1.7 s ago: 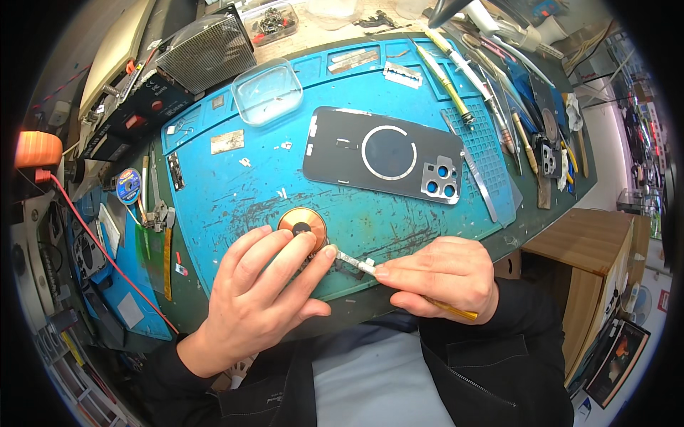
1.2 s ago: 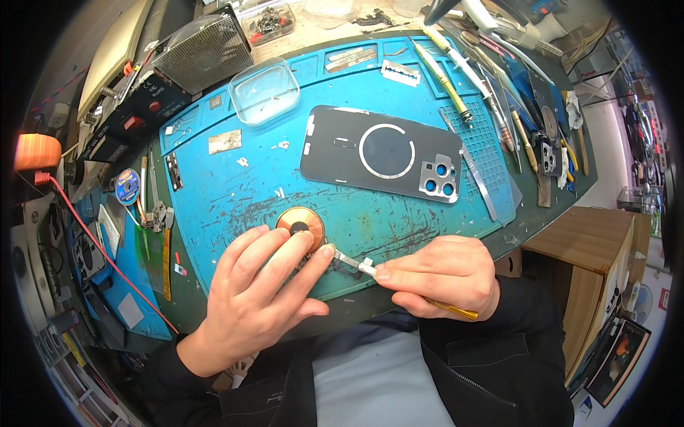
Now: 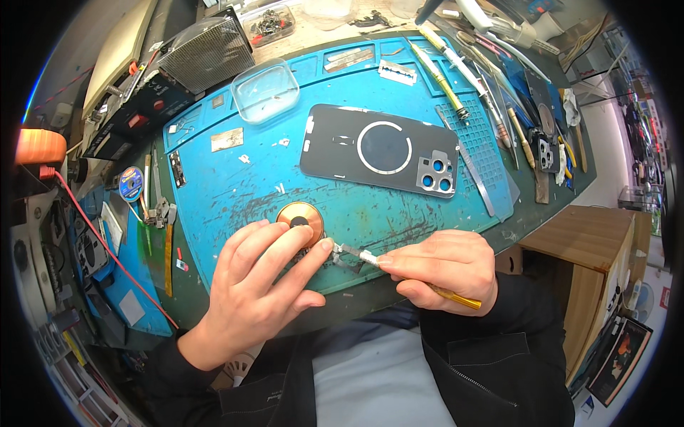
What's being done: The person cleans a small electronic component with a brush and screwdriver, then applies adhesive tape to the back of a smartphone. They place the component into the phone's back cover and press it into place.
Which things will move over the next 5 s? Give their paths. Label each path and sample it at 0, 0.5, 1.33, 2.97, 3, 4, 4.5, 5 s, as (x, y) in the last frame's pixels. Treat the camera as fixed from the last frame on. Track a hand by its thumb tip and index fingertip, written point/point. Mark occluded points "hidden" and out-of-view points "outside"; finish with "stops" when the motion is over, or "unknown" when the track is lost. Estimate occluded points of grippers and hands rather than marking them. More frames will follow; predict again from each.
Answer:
gold-handled craft knife: (408, 276) (404, 277) (523, 176) hidden hidden hidden hidden hidden
green electric rotary tool: hidden hidden hidden (220, 388) (222, 384) (477, 381) (485, 375) (470, 381)
copper wireless charging coil with flex cable: (299, 224) (299, 223) (299, 225) (285, 225) stops
left hand: (330, 301)/(320, 248) (328, 298)/(315, 243) (315, 266)/(308, 239) (218, 401)/(197, 377) (234, 407)/(210, 382) (86, 99)/(88, 103) (88, 96)/(88, 105) (79, 115)/(80, 116)
right hand: (392, 288)/(385, 265) (390, 283)/(382, 266) (512, 174)/(521, 157) (244, 396)/(207, 366) (235, 392)/(206, 360) (448, 382)/(452, 361) (454, 382)/(462, 357) (445, 383)/(460, 359)

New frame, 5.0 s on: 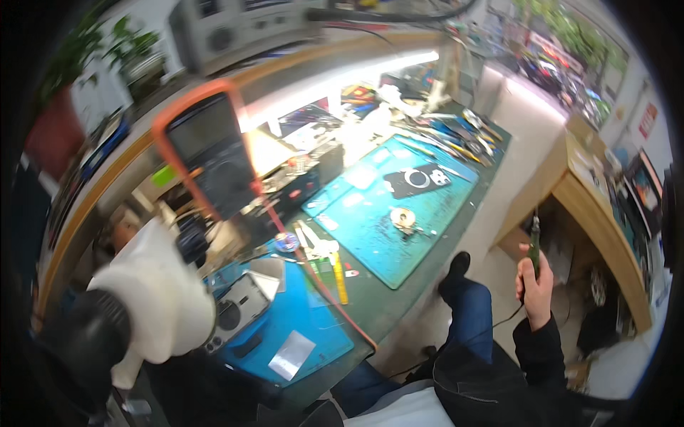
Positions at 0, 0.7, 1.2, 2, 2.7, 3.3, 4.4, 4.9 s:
green electric rotary tool: (534, 248) (492, 207) (517, 220) (461, 216) stops
left hand: (128, 242)/(128, 243) (236, 390)/(229, 383) (395, 246)/(387, 235) (425, 262)/(418, 240) (434, 260)/(419, 242) stops
right hand: (525, 259)/(520, 248) (490, 219)/(481, 209) (523, 235)/(513, 214) (480, 219)/(461, 205) (481, 221)/(460, 211) stops

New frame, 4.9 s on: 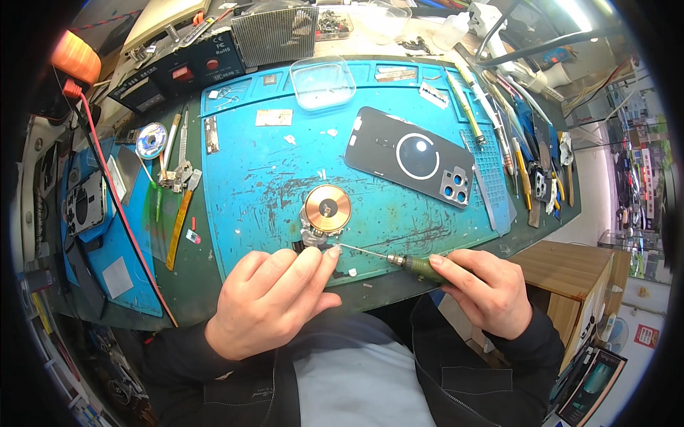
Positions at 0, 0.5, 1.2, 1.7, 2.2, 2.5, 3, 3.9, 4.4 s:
green electric rotary tool: (425, 267) (427, 266) (426, 267) (425, 267) (427, 269) (425, 268) (424, 269) (411, 323) (394, 355)
right hand: (448, 283)/(434, 260) (449, 283)/(435, 260) (449, 283)/(435, 260) (450, 283)/(434, 261) (449, 284)/(435, 262) (450, 283)/(435, 262) (452, 283)/(434, 262) (398, 343)/(377, 306) (379, 367)/(368, 342)

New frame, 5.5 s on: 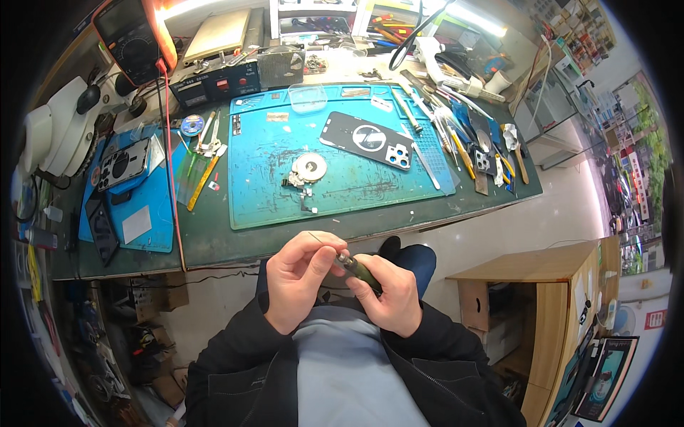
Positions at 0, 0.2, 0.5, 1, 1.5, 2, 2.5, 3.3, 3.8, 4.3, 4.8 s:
green electric rotary tool: (361, 273) (361, 273) (363, 274) (365, 279) (367, 295) (421, 254) (378, 210) (377, 224) stops
left hand: (331, 252)/(340, 246) (332, 252)/(341, 250) (334, 255)/(342, 249) (345, 268)/(345, 257) (352, 287)/(355, 276) (316, 259)/(303, 225) (316, 250)/(307, 203) (321, 259)/(306, 214) (322, 260)/(306, 213) (321, 259)/(306, 213) (320, 254)/(307, 212)
right hand: (347, 279)/(350, 260) (347, 280)/(350, 262) (347, 280)/(351, 262) (349, 287)/(349, 270) (351, 306)/(345, 290) (410, 280)/(410, 235) (408, 228)/(382, 200) (411, 241)/(380, 213) stops

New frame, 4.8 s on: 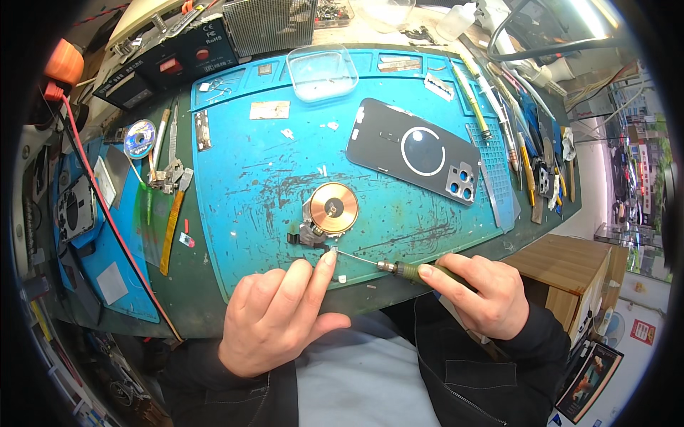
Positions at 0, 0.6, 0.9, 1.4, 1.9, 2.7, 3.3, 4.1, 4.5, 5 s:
green electric rotary tool: (415, 273) (413, 275) (418, 275) (417, 272) (420, 274) (121, 403) (59, 264) (54, 346) (54, 346) hidden
left hand: (347, 316)/(326, 260) (347, 318)/(325, 260) (345, 317)/(326, 260) (343, 315)/(326, 263) (331, 305)/(317, 276) (117, 361)/(111, 327) (61, 255)/(52, 248) (277, 272)/(292, 259) (273, 255)/(288, 240) (287, 264)/(301, 253)
right hand: (454, 291)/(424, 269) (453, 292)/(421, 271) (454, 291)/(426, 268) (452, 291)/(424, 267) (451, 290)/(428, 267) (404, 348)/(416, 312) (531, 234)/(536, 225) (518, 182)/(521, 188) (504, 177)/(508, 172) (530, 173)/(533, 160)

